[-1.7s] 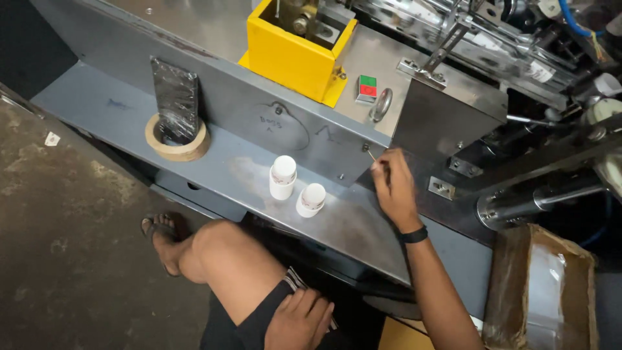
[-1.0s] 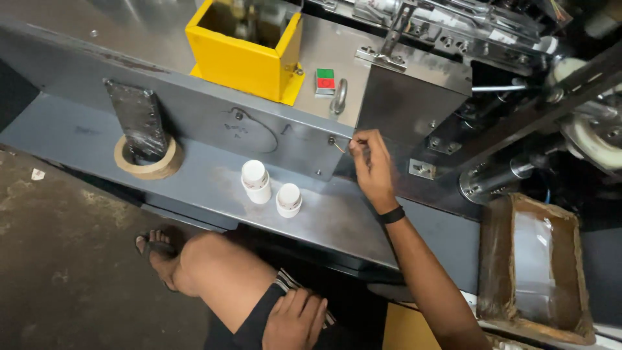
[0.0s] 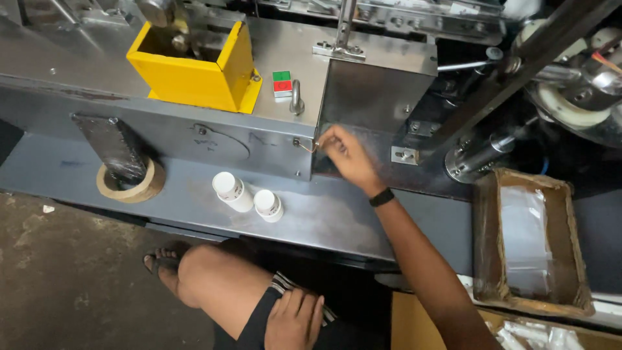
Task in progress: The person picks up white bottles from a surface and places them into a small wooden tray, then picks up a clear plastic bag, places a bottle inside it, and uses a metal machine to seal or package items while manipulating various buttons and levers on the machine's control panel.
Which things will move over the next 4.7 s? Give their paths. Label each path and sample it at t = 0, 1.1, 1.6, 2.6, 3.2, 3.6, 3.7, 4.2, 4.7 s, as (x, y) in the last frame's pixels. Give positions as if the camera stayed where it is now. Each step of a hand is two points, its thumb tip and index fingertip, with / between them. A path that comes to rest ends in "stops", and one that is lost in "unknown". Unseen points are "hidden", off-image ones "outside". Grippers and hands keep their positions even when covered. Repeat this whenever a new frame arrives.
thin wire loop: (306, 148) (316, 148) (314, 149) (313, 150) (318, 149) stops
right hand: (325, 145)/(322, 145) (322, 175)/(323, 175) (334, 155)/(333, 157) (333, 157)/(332, 158) (330, 152)/(329, 150) (336, 136)/(332, 140) (330, 148)/(331, 152) (326, 156)/(328, 155) (327, 154)/(335, 141)

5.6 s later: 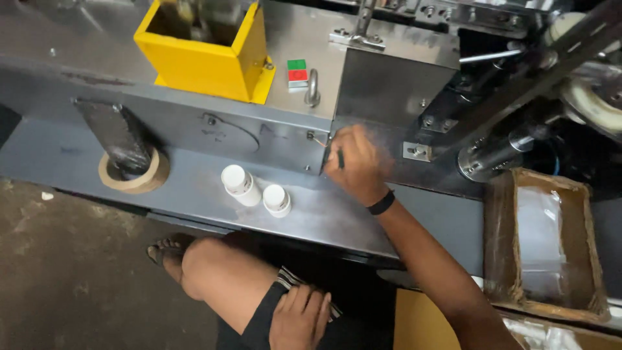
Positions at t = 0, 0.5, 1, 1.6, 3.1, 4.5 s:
right hand: (335, 150)/(338, 144) (333, 144)/(335, 139) (340, 142)/(341, 138) (333, 144)/(338, 140) (331, 160)/(345, 140) (328, 147)/(344, 158)

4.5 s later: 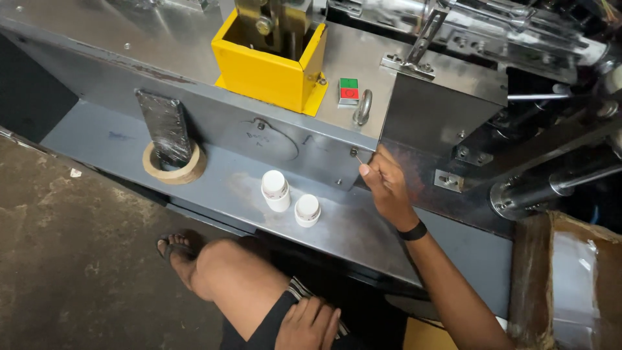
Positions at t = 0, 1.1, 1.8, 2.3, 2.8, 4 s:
right hand: (363, 166)/(377, 178) (352, 172)/(375, 152) (357, 173)/(369, 166) (353, 172)/(366, 168) (353, 172)/(364, 173) (353, 178)/(372, 170)

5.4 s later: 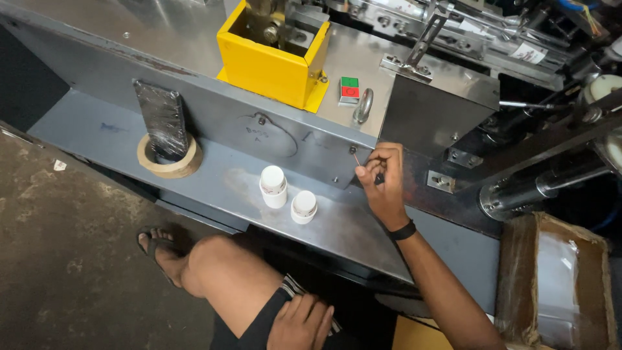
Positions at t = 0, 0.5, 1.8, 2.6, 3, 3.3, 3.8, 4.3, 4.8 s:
right hand: (358, 167)/(371, 158) (360, 166)/(373, 155) (363, 160)/(368, 154) (365, 160)/(370, 157) (364, 166)/(371, 163) (363, 168)/(372, 157) (365, 164)/(368, 160) (368, 161)/(372, 150) (369, 155)/(367, 153)

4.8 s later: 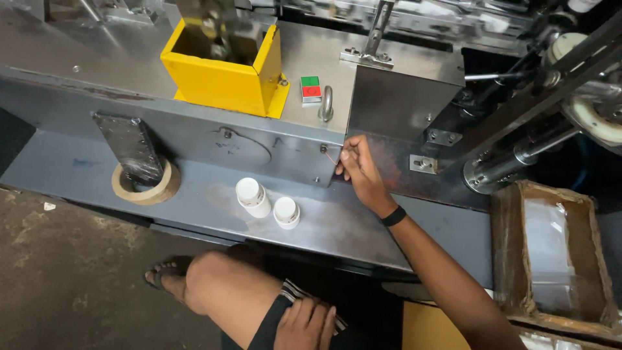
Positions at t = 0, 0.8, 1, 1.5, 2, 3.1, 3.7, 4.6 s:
thin wire loop: (330, 158) (331, 158) (334, 165) (330, 174) stops
tall stack of white paper cups: hidden outside outside outside hidden (364, 166) (274, 219) (270, 203)
left hand: (333, 310)/(326, 307) (329, 311)/(321, 310) (332, 308)/(324, 307) (337, 330)/(333, 321) (326, 328)/(320, 324) (334, 333)/(327, 324) (330, 337)/(323, 334) (326, 343)/(321, 338)
right hand: (345, 152)/(343, 149) (344, 156)/(340, 160) (349, 185)/(350, 167) outside unknown

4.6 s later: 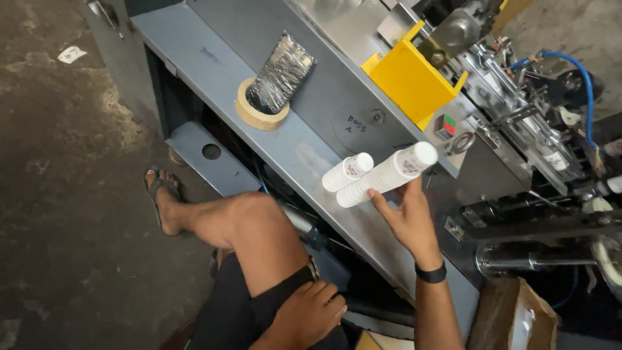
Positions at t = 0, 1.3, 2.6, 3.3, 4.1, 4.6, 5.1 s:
tall stack of white paper cups: (386, 175) (377, 203) stops
short stack of white paper cups: hidden (428, 200) (412, 208) stops
clear plastic bag: hidden hidden (529, 318) (353, 298) (358, 320) (293, 308) hidden
left hand: (341, 314)/(338, 308) (343, 314)/(340, 305) (402, 320)/(396, 299) (357, 290)/(337, 296) (309, 325)/(300, 318) (282, 298)/(272, 276) (136, 221)/(140, 210)
right hand: (371, 192)/(397, 163) (415, 205)/(448, 187) outside/(544, 328) (350, 314)/(348, 285) (439, 281)/(418, 301) (296, 322)/(303, 275) (340, 302)/(337, 294)

